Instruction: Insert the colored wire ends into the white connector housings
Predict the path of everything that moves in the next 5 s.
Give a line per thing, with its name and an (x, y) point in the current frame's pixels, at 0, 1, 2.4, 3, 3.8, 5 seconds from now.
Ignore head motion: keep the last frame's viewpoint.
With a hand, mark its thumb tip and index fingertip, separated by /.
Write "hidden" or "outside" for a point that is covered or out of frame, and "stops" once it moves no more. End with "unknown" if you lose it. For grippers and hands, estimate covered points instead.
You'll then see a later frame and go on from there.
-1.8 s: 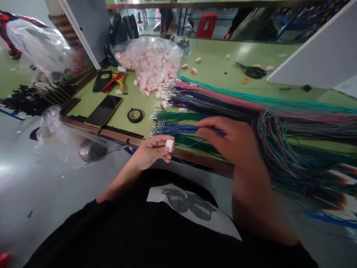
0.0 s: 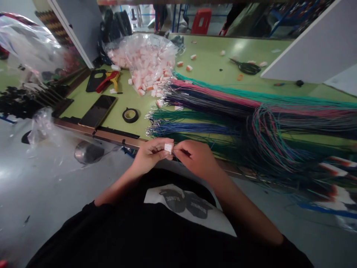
white connector housing: (168, 148) (164, 139) (168, 141) (167, 141) (161, 132) (164, 134)
dark wire: hidden (215, 107) (175, 142) (172, 141) hidden hidden
left hand: (175, 152)/(173, 144) (168, 143)/(167, 133) (173, 145)/(172, 135) (173, 144)/(170, 134) (165, 136)/(161, 126) (167, 137)/(164, 128)
right hand: (177, 150)/(175, 158) (218, 102)/(216, 108) (180, 142)/(181, 148) (173, 139)/(173, 147) (172, 128)/(172, 137) (242, 103)/(241, 101)

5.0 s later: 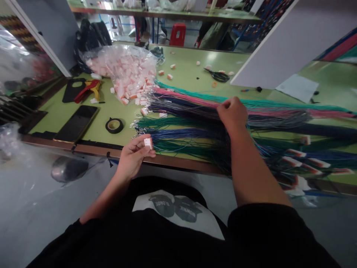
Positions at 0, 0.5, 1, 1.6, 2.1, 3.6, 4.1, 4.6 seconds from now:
gray wire: (216, 109) (197, 111) (180, 124) (160, 141) (159, 141) hidden hidden hidden
gray wire: hidden hidden hidden hidden hidden (202, 102) (208, 100) (221, 100)
left hand: (152, 146)/(149, 137) (153, 145)/(149, 136) (153, 147)/(148, 137) (151, 146)/(149, 138) (152, 146)/(150, 138) (153, 150)/(153, 142) stops
right hand: (216, 107)/(216, 106) (203, 106)/(197, 112) (149, 152)/(137, 152) (166, 139)/(163, 144) (165, 139)/(163, 143) (205, 100)/(202, 101) (207, 100)/(202, 102) (221, 87)/(210, 93)

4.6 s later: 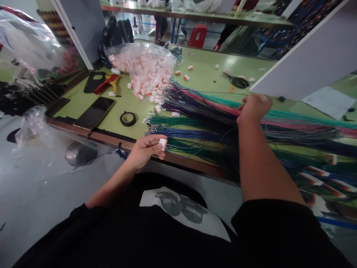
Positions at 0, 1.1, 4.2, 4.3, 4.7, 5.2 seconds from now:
gray wire: (239, 106) (171, 141) hidden hidden hidden hidden
pink wire: hidden hidden hidden (257, 101) (264, 100) (184, 134)
right hand: (241, 92)/(227, 98) (177, 141)/(175, 145) unknown

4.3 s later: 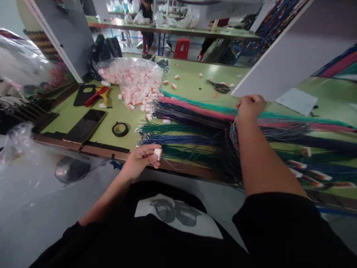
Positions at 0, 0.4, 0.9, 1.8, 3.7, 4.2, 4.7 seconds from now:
pink wire: (237, 105) (242, 104) (175, 140) (164, 146) (177, 151) (176, 151) (174, 146)
teal wire: hidden hidden hidden hidden (212, 104) (224, 101) (247, 93)
right hand: (242, 100)/(232, 98) (250, 99)/(243, 98) (179, 142)/(177, 141) (169, 147)/(168, 152) (213, 108)/(211, 108) unknown

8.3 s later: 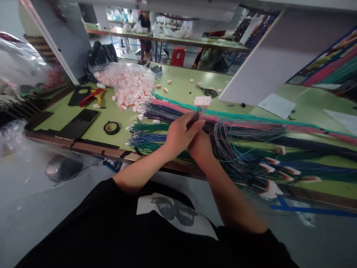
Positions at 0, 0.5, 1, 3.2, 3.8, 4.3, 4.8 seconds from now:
white connector housing: (202, 101) (213, 123) (213, 122) hidden (205, 124) (206, 127) (202, 131)
black tape roll: (112, 127) (112, 127) (112, 127) (150, 104) (197, 141) (201, 141) (202, 124)
left hand: (202, 121)/(200, 123) (198, 131)/(198, 132) (209, 139)/(209, 132) (188, 130)/(189, 132) (188, 136)/(190, 134) (191, 133)/(189, 136) (200, 134)/(190, 137)
right hand: (183, 131)/(179, 127) (210, 120)/(207, 121) (210, 120)/(211, 122) (153, 111)/(150, 117) (202, 144)/(198, 146) (196, 143)/(196, 140) (199, 135)/(193, 137)

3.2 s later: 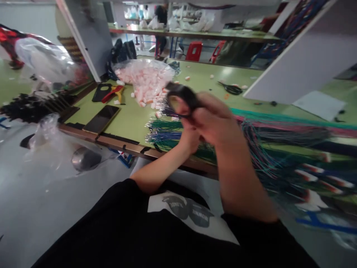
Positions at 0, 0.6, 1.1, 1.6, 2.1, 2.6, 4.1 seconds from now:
white connector housing: hidden (234, 124) (235, 127) (230, 131) (248, 133) (247, 135) (261, 120)
black tape roll: (181, 100) (226, 142) (230, 142) (234, 124) (223, 128) (239, 154) (291, 121)
left hand: (211, 130)/(212, 132) (213, 136)/(215, 134) (217, 133)/(215, 136) (228, 135)/(216, 138) (235, 142)/(225, 139) (233, 144)/(228, 141) (249, 134)/(255, 131)
right hand: (185, 108)/(179, 114) (230, 146)/(224, 147) (222, 145)/(220, 141) (226, 135)/(218, 137) (228, 142)/(226, 140) (234, 134)/(230, 134) (269, 114)/(266, 109)

